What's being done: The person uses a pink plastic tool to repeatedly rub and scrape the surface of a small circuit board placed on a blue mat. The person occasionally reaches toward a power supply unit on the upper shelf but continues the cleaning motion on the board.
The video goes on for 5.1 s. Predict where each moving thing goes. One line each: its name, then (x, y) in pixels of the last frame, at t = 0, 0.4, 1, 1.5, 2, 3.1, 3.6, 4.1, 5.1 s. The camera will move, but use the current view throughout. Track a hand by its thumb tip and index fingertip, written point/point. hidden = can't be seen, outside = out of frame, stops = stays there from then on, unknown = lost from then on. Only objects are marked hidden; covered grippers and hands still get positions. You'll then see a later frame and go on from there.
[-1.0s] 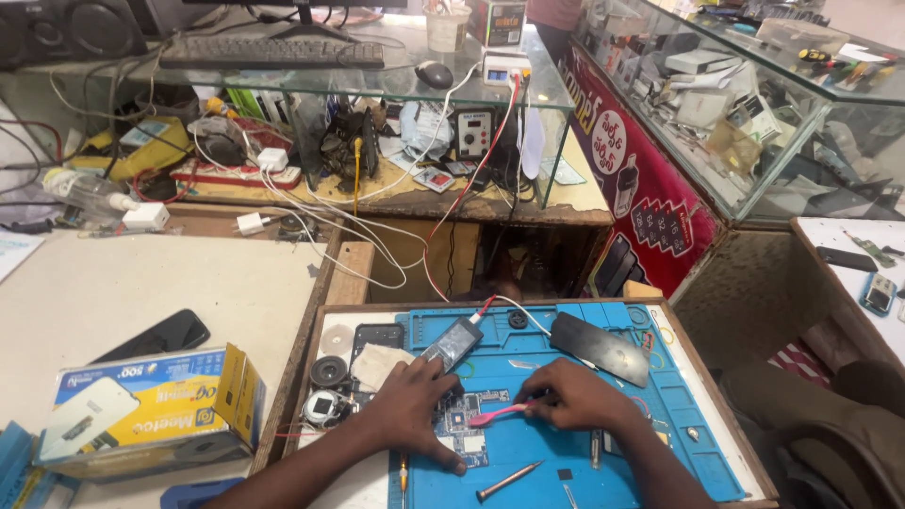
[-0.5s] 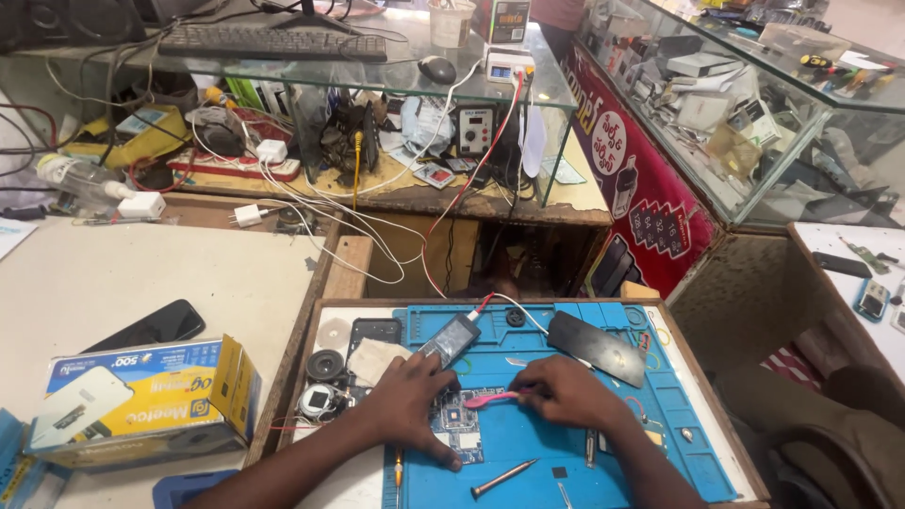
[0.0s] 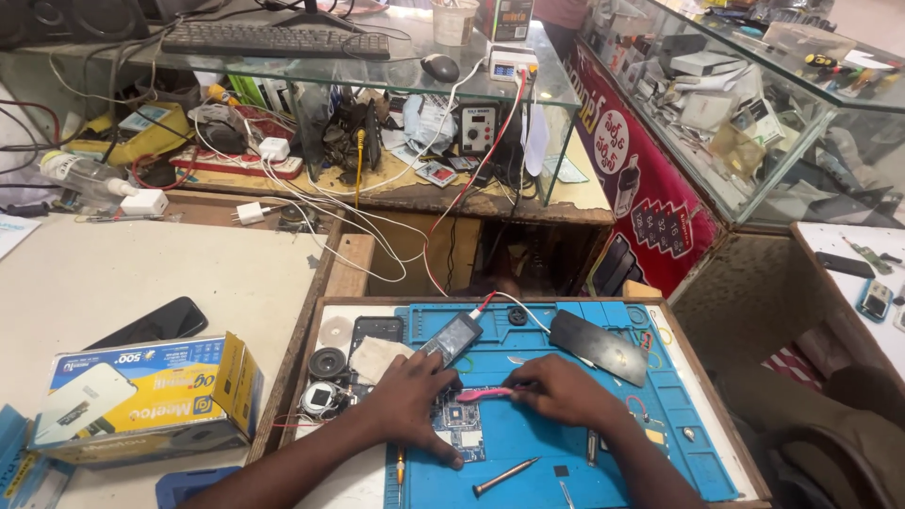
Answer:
pink plastic brush: (492, 392) (509, 390) (512, 390) (524, 378) (482, 401) (492, 402) (463, 422) (457, 399) (463, 399)
right hand: (520, 399)/(512, 391) (524, 397)/(517, 389) (540, 395)/(530, 389) (546, 383)/(538, 372) (513, 403)/(501, 394) (509, 414)/(498, 405) (489, 428)/(473, 417) (482, 411)/(465, 397) (480, 413)/(468, 401)

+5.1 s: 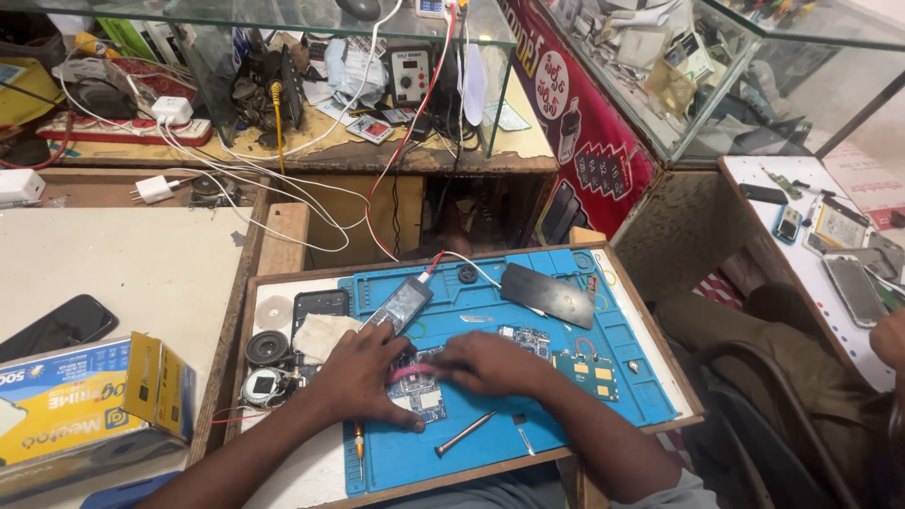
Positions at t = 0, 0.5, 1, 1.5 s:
pink plastic brush: (420, 368) (419, 389) (431, 357) (418, 376)

